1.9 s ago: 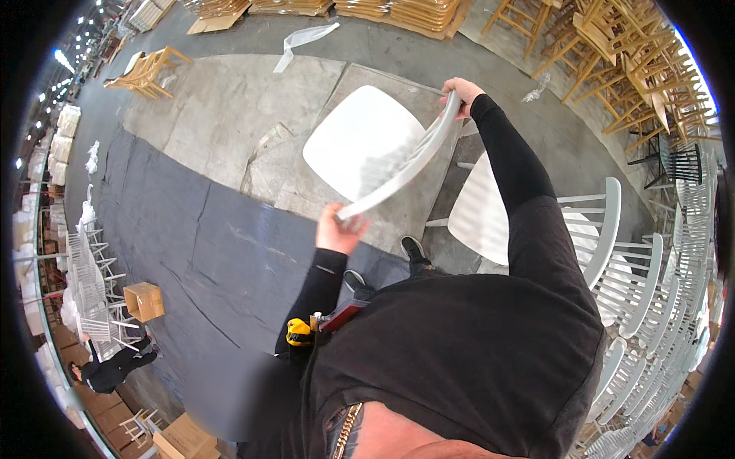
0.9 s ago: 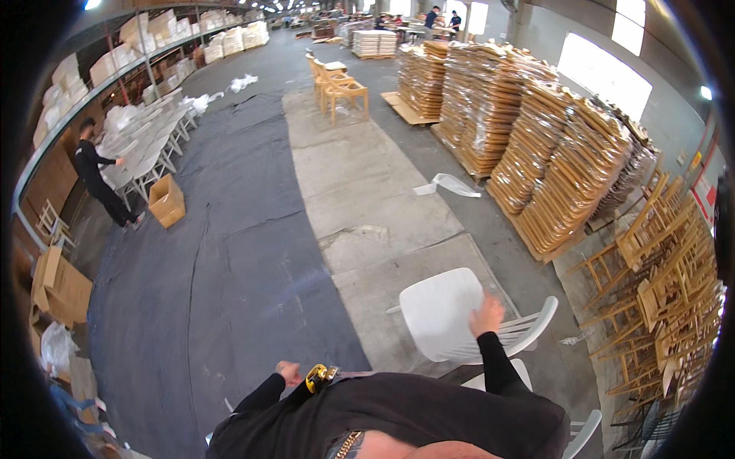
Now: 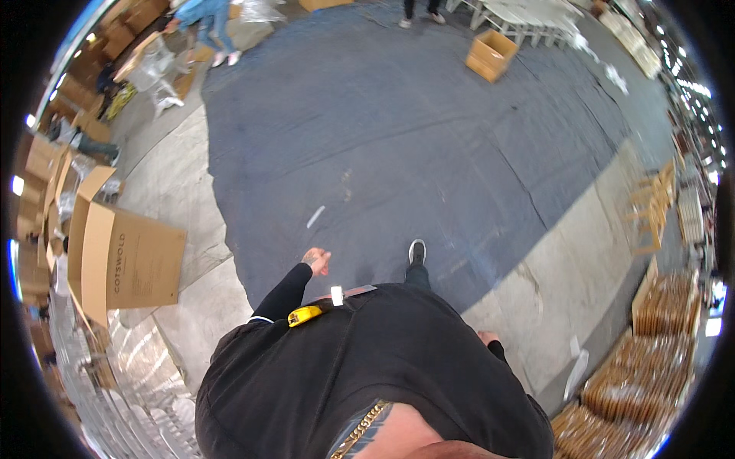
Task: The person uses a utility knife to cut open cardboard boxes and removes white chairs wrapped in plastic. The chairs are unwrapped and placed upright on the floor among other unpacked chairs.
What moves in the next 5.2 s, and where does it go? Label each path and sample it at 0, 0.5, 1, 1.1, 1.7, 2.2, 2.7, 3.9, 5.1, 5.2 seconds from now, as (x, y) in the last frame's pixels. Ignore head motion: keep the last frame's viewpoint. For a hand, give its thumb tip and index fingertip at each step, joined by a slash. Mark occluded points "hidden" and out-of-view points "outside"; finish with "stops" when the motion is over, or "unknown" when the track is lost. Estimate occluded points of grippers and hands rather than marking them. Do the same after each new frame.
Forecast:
yellow utility knife: (303, 316) (303, 316) (303, 316) (303, 316) (303, 316) outside outside (197, 9) (175, 22) (175, 22)
left hand: (336, 253)/(332, 262) (350, 245)/(352, 249) (322, 177)/(322, 182) (311, 132)/(310, 135) (331, 92)/(332, 97) (302, 53)/(302, 56) (267, 38)/(267, 40) (192, 12)/(191, 13) (162, 45)/(158, 52) (162, 46)/(158, 52)
right hand: (478, 329)/(476, 332) (467, 149)/(467, 147) (422, 107)/(419, 107) (458, 100)/(463, 101) (343, 5)/(334, 8) outside outside (200, 6)/(197, 10) (175, 21)/(175, 23) (175, 21)/(175, 23)

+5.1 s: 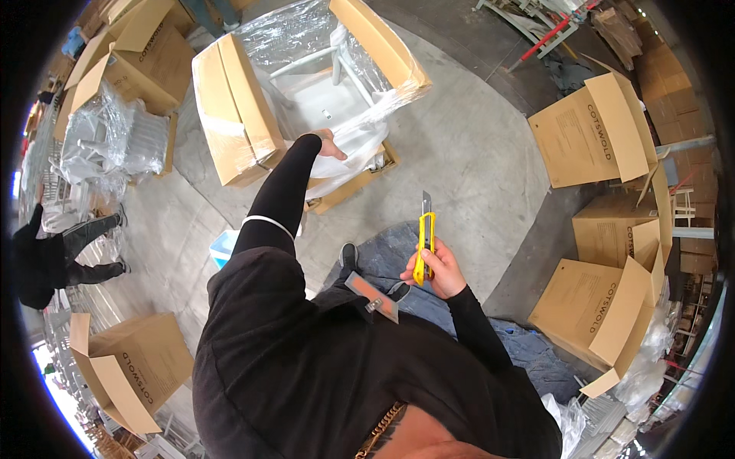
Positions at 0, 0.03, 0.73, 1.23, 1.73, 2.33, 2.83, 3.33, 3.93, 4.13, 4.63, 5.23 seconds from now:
yellow utility knife: (425, 241) (424, 240) (395, 188) (368, 159) (357, 154) (384, 188) (407, 231) (384, 199) (378, 188) (360, 188) (347, 177) (364, 201)
long clear plastic wrap: (293, 32) (293, 32) (293, 32) (293, 32) (289, 39) (283, 51) (219, 163) stops
left hand: (344, 156)/(325, 141) (342, 155)/(325, 140) (342, 158)/(332, 147) (339, 150)/(330, 148) (331, 147)/(329, 149) (283, 231)/(280, 227) (347, 247)/(343, 235) (344, 177)/(334, 163) (337, 182)/(331, 169) (337, 186)/(330, 170) (340, 188)/(335, 174) (341, 187)/(338, 171)
right hand: (423, 249)/(417, 245) (423, 246)/(418, 242) (390, 194)/(388, 188) (369, 173)/(376, 161) (357, 167)/(363, 158) (381, 201)/(390, 194) (405, 240)/(410, 237) (379, 205)/(383, 204) (374, 197)/(379, 195) (364, 200)/(368, 196) (355, 187)/(356, 185) (365, 211)/(369, 208)

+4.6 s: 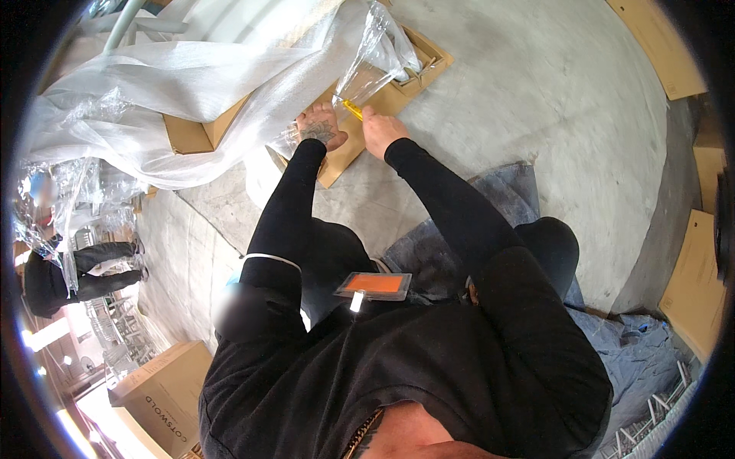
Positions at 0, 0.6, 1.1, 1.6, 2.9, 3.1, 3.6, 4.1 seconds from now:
yellow utility knife: (355, 111) (405, 150) (366, 125) (404, 149) (440, 223) (353, 261) hidden (335, 364)
short clear plastic wrap: (362, 75) (366, 78) (366, 79) (391, 68) (391, 68) (391, 68) (391, 68) hidden
left hand: (342, 135)/(325, 111) (351, 133)/(337, 106) (351, 149)/(344, 129) (293, 224)/(291, 214) (303, 334)/(305, 310) (327, 356)/(323, 335) outside/(232, 422) unknown
right hand: (368, 124)/(371, 119) (409, 170)/(416, 162) (379, 141)/(381, 134) (403, 168)/(407, 159) (434, 231)/(435, 199) (403, 319)/(361, 231) unknown

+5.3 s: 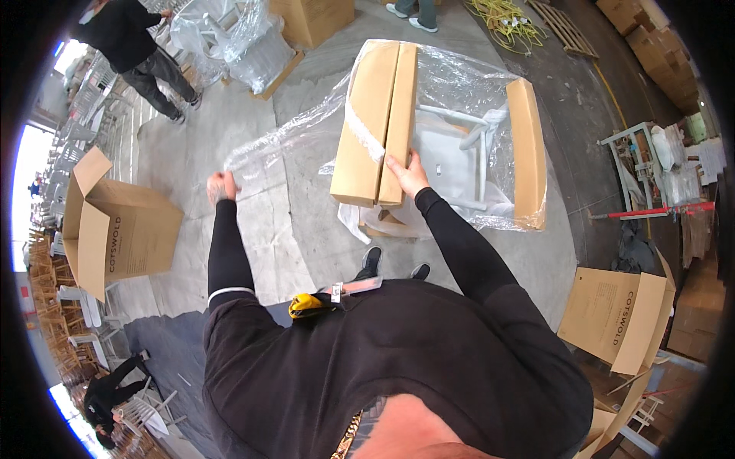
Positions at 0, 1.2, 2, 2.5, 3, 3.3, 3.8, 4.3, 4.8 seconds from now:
long clear plastic wrap: (423, 75) (456, 76) (451, 78) (437, 83) (449, 84) (444, 85) (455, 80) (370, 42) (370, 42)
long cardboard protector: (400, 124) (400, 124) (400, 124) (400, 124) (400, 124) (400, 124) (400, 124) (400, 124) (392, 107)
left hand: (225, 168)/(226, 175) (420, 200)/(430, 175) (525, 180)/(505, 171) (524, 184)/(500, 172) (530, 213)/(542, 185) (529, 214)/(541, 191) (533, 213)/(542, 196) (463, 153)/(457, 123) (389, 136)/(373, 108)
right hand: (381, 157)/(406, 146) (512, 235)/(508, 240) (527, 261)/(525, 255) (580, 174)/(572, 173) (544, 64)/(543, 72) (529, 106)/(521, 110) (489, 17)/(491, 16) (517, 116)/(537, 89) (536, 160)/(558, 140)

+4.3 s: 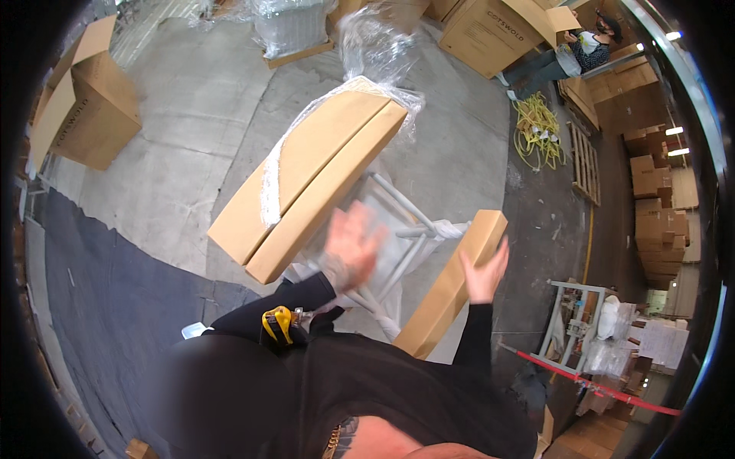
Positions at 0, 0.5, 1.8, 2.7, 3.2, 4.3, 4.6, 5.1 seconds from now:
long clear plastic wrap: (373, 63) (373, 63) (373, 63) (343, 91) (314, 98) (429, 217) stops
long cardboard protector: (454, 285) (460, 282) (482, 296) (468, 317) (472, 321) (435, 446) outside outside
long cardboard protector: (326, 189) (333, 169) (437, 299) (419, 313) (416, 310) (411, 455) outside outside
long cardboard protector: (293, 170) (293, 170) (293, 170) (293, 170) (293, 170) (318, 119) (498, 346) (499, 427)
left hand: (371, 260)/(383, 228) (307, 198)/(306, 161) (355, 261)/(367, 244) (282, 174)/(285, 167) (225, 167)/(205, 151) (267, 130)/(320, 110) (491, 380)/(502, 344) (504, 433)/(501, 425)
right hand: (461, 252)/(505, 236) (450, 305)/(492, 296) (472, 338)/(471, 298) (450, 356)/(458, 323) (453, 358)/(462, 328) outside outside outside

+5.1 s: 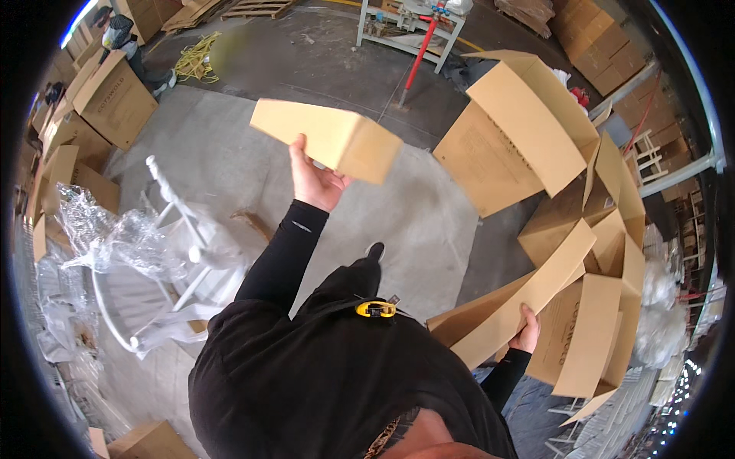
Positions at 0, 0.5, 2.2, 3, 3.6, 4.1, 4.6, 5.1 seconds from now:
long clear plastic wrap: (106, 229) (106, 229) (106, 229) (106, 229) (109, 223) (104, 176) (69, 168) (103, 181)
long cardboard protector: (528, 296) (606, 161) hidden hidden hidden hidden hidden hidden
long cardboard protector: (488, 312) (586, 158) hidden hidden hidden hidden hidden hidden
long cardboard protector: (325, 138) (470, 46) hidden hidden hidden hidden hidden hidden
left hand: (295, 137)/(324, 135) (453, 72)/(435, 51) (396, 226)/(382, 234) (184, 200)/(191, 206) (135, 231)/(126, 267) (108, 135)/(107, 142) (155, 196)/(157, 209) (161, 184)/(169, 189)
right hand: (526, 306)/(526, 295) (579, 211)/(596, 203) (470, 87)/(465, 70) (315, 66)/(312, 67) (237, 85)/(236, 85) (122, 157)/(109, 167) (61, 135)/(65, 127) (109, 247)/(108, 258)

